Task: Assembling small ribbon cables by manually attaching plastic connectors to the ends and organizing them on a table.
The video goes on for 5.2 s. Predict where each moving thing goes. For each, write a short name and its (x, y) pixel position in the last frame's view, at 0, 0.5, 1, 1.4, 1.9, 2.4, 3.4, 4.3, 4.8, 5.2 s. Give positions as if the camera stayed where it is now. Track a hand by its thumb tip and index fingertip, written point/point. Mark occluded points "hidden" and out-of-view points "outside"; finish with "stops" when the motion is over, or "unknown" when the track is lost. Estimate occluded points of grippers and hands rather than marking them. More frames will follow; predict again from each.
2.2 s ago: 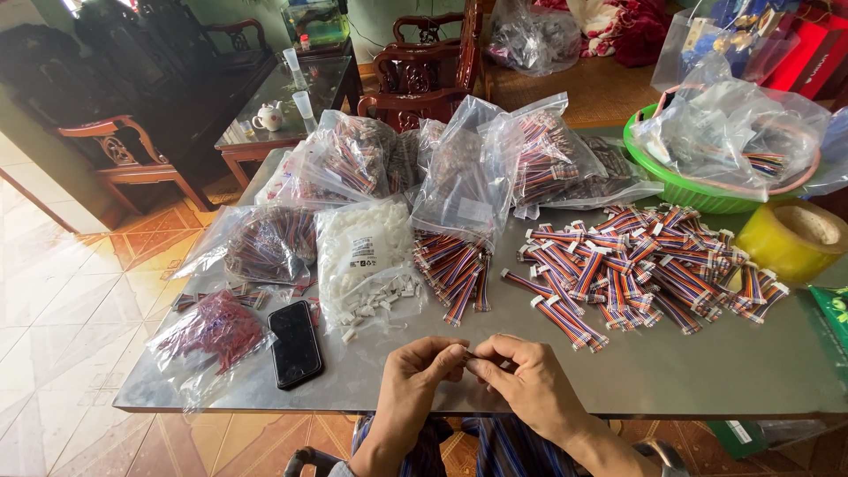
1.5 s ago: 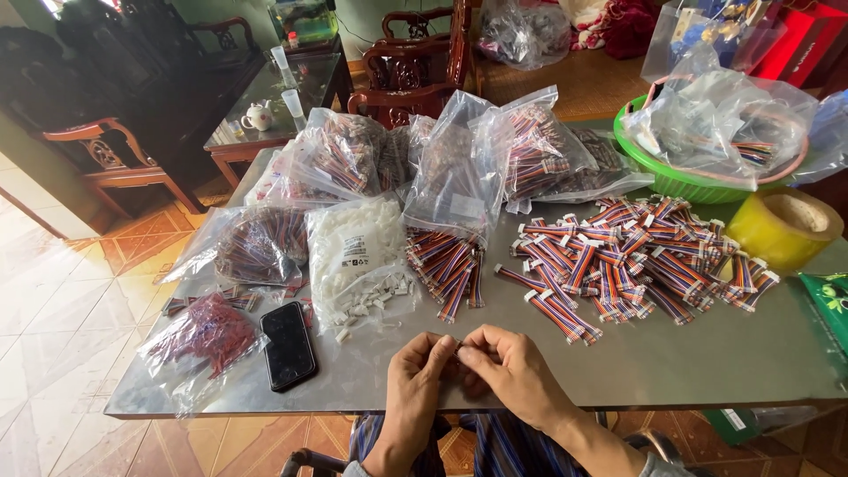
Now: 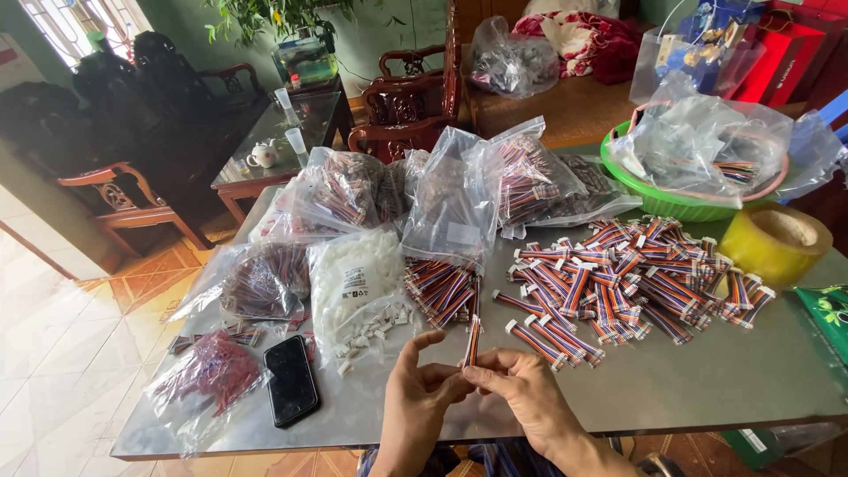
striped ribbon cable: (473, 342) (473, 370) (467, 414) (470, 413) (469, 409) (473, 410) (474, 367) (469, 371) stops
left hand: (471, 373)/(447, 339) (475, 402)/(452, 358) (460, 375)/(460, 384) (465, 381)/(459, 390) (465, 376)/(459, 380) (467, 378)/(462, 385) (391, 340)/(384, 337) (444, 365)/(456, 350) (450, 367)/(461, 356) (452, 370)/(465, 360)
right hand: (463, 373)/(460, 372) (464, 372)/(462, 373) (452, 388)/(454, 402) (455, 389)/(454, 398) (457, 387)/(459, 400) (461, 388)/(462, 399) (475, 369)/(478, 384) (474, 373)/(474, 383) (470, 377)/(468, 387) (474, 377)/(476, 392)

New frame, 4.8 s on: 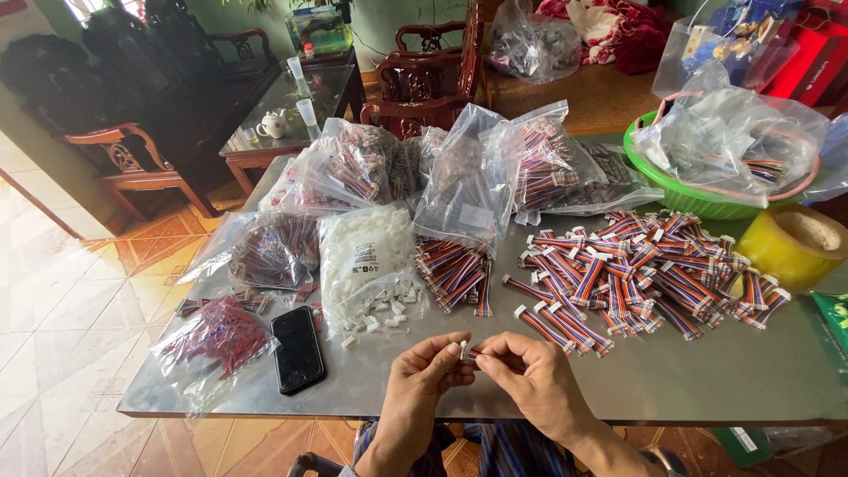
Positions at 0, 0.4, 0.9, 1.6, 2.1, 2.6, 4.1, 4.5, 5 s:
striped ribbon cable: (476, 354) (478, 355) (480, 357) (482, 364) (484, 362) (483, 365) (472, 365) (541, 323) (538, 325)
white plastic connector: (464, 350) (467, 353) (470, 354) (469, 360) (470, 361) (470, 361) hidden (522, 312) (524, 308)
left hand: (458, 347)/(470, 337) (460, 350)/(474, 341) (464, 352)/(476, 343) (465, 362)/(474, 352) (465, 364)/(478, 353) (463, 361)/(477, 352) (465, 356)/(466, 378) (461, 324)/(454, 289) (440, 297)/(448, 293)
right hand: (478, 359)/(475, 368) (482, 359)/(483, 373) (483, 359)/(489, 379) (481, 364)/(481, 377) (482, 363)/(482, 374) (473, 372)/(477, 381) (466, 368)/(464, 382) (524, 322)/(532, 323) (513, 328)/(524, 322)

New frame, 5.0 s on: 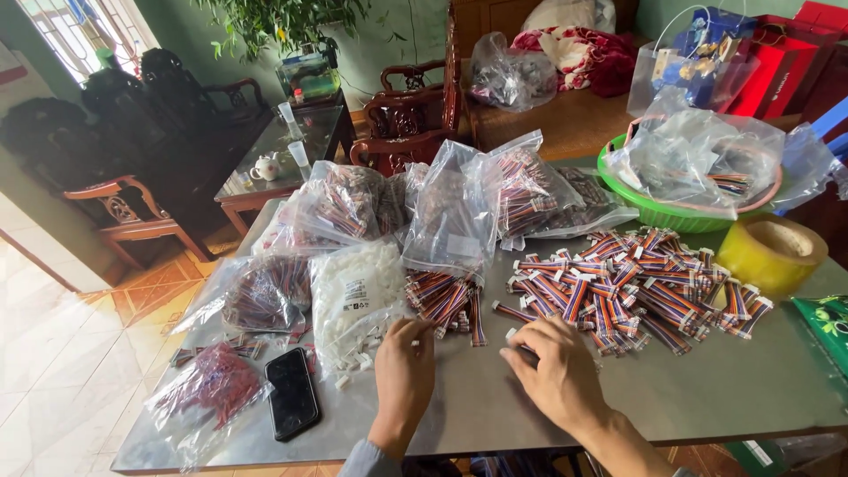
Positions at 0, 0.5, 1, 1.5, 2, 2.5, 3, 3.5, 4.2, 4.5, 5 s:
striped ribbon cable: hidden (473, 356) (474, 408) (458, 392) (484, 387) (483, 377) (471, 381) (472, 384) (477, 390) (491, 399) (479, 393)
white plastic connector: hidden hidden hidden hidden hidden hidden (454, 371) (459, 378) (463, 388) stops
left hand: (429, 330)/(438, 324) (472, 390)/(449, 353) (462, 393)/(458, 375) (452, 381)/(452, 392) (383, 359)/(386, 355) (422, 369)/(422, 353) (448, 372)/(457, 365) (457, 376)/(463, 372) (459, 392)/(465, 384) stops
right hand: (503, 355)/(513, 349) (464, 388)/(462, 387) (461, 394)/(466, 403) (456, 396)/(449, 402) (473, 384)/(473, 396) (477, 379)/(484, 395) (475, 385)/(476, 397) (477, 388)/(480, 402) (481, 392)/(489, 413) stops

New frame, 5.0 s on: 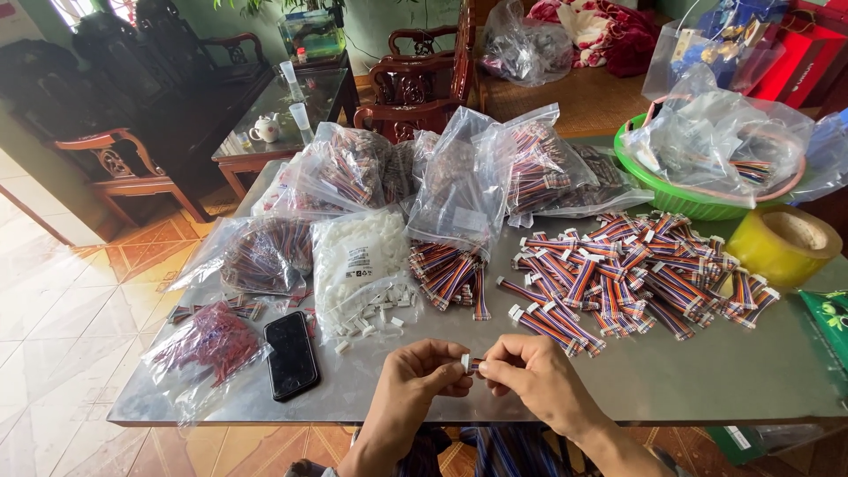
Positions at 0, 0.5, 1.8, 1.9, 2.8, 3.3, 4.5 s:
striped ribbon cable: (481, 366) (481, 365) (481, 370) (480, 369) (472, 364) (486, 355) (545, 328)
white plastic connector: (466, 363) (465, 362) (464, 365) (463, 364) hidden hidden (519, 312)
left hand: (462, 363)/(468, 358) (463, 366)/(467, 360) (463, 367)/(468, 361) (462, 367)/(468, 360) (462, 355)/(462, 375) (478, 349)/(476, 367) (472, 357)/(456, 324)
right hand: (480, 363)/(488, 381) (481, 365)/(495, 388) (470, 378)/(479, 390) (472, 376)/(474, 388) (470, 367)/(471, 379) (479, 362)/(483, 376) (465, 352)/(462, 360)

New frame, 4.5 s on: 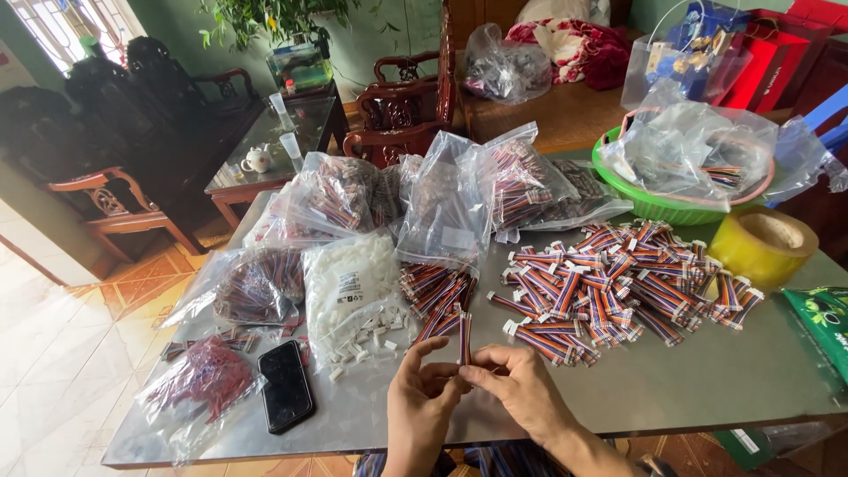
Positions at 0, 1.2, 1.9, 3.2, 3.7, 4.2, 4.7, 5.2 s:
striped ribbon cable: (465, 339) (452, 385) (467, 372) (465, 381) stops
left hand: (465, 376)/(449, 343) (448, 374)/(446, 384) (397, 342)/(396, 343) (448, 371)/(459, 369) (453, 388)/(460, 372) (450, 389)/(460, 377) stops
right hand: (458, 372)/(457, 380) (448, 390)/(445, 395) (467, 380)/(474, 391) (464, 386)/(471, 400) (467, 386)/(476, 405) (471, 392)/(475, 402) (464, 396)/(468, 404) (459, 394)/(464, 399)

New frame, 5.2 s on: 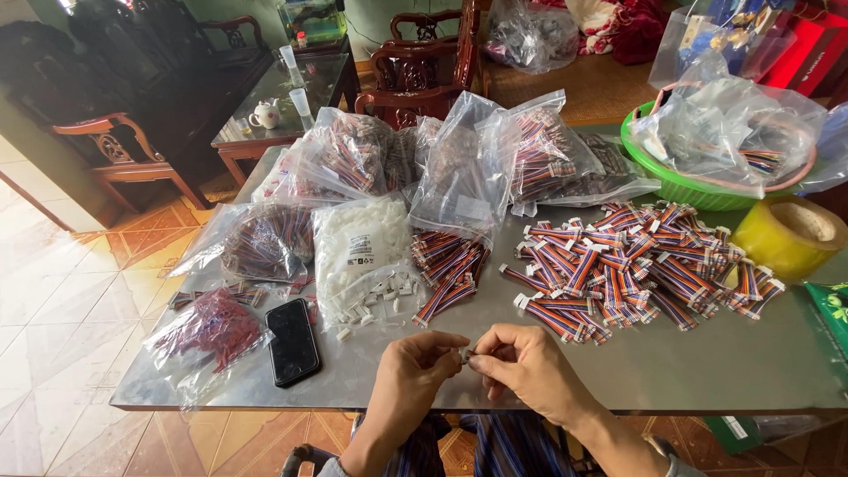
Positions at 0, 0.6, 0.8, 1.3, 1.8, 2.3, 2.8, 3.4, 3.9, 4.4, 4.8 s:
striped ribbon cable: (476, 356) (475, 358) (476, 355) (469, 354) (473, 353) (474, 349) (539, 308) stops
striped ribbon cable: hidden hidden hidden hidden hidden hidden hidden (472, 324) (474, 357) (480, 391) (473, 335)
white plastic connector: (464, 354) (466, 355) (465, 355) (464, 351) (463, 348) (466, 342) (499, 317) (536, 288) stops
left hand: (464, 355)/(470, 348) (464, 356)/(470, 347) (455, 359)/(472, 352) (461, 351)/(466, 365) (458, 343)/(457, 366) (462, 342)/(459, 366) (419, 312)/(422, 313) (471, 354)/(450, 316) (474, 388)/(461, 339) (473, 352)/(467, 360) (445, 324)/(445, 331)
right hand: (467, 362)/(471, 368) (471, 361)/(478, 368) (468, 363)/(471, 368) (465, 358)/(467, 373) (463, 360)/(467, 373) (463, 354)/(471, 374) (519, 317)/(531, 304) (459, 350)/(457, 352) (464, 351)/(468, 352) (457, 365)/(475, 381) (475, 341)/(471, 347)

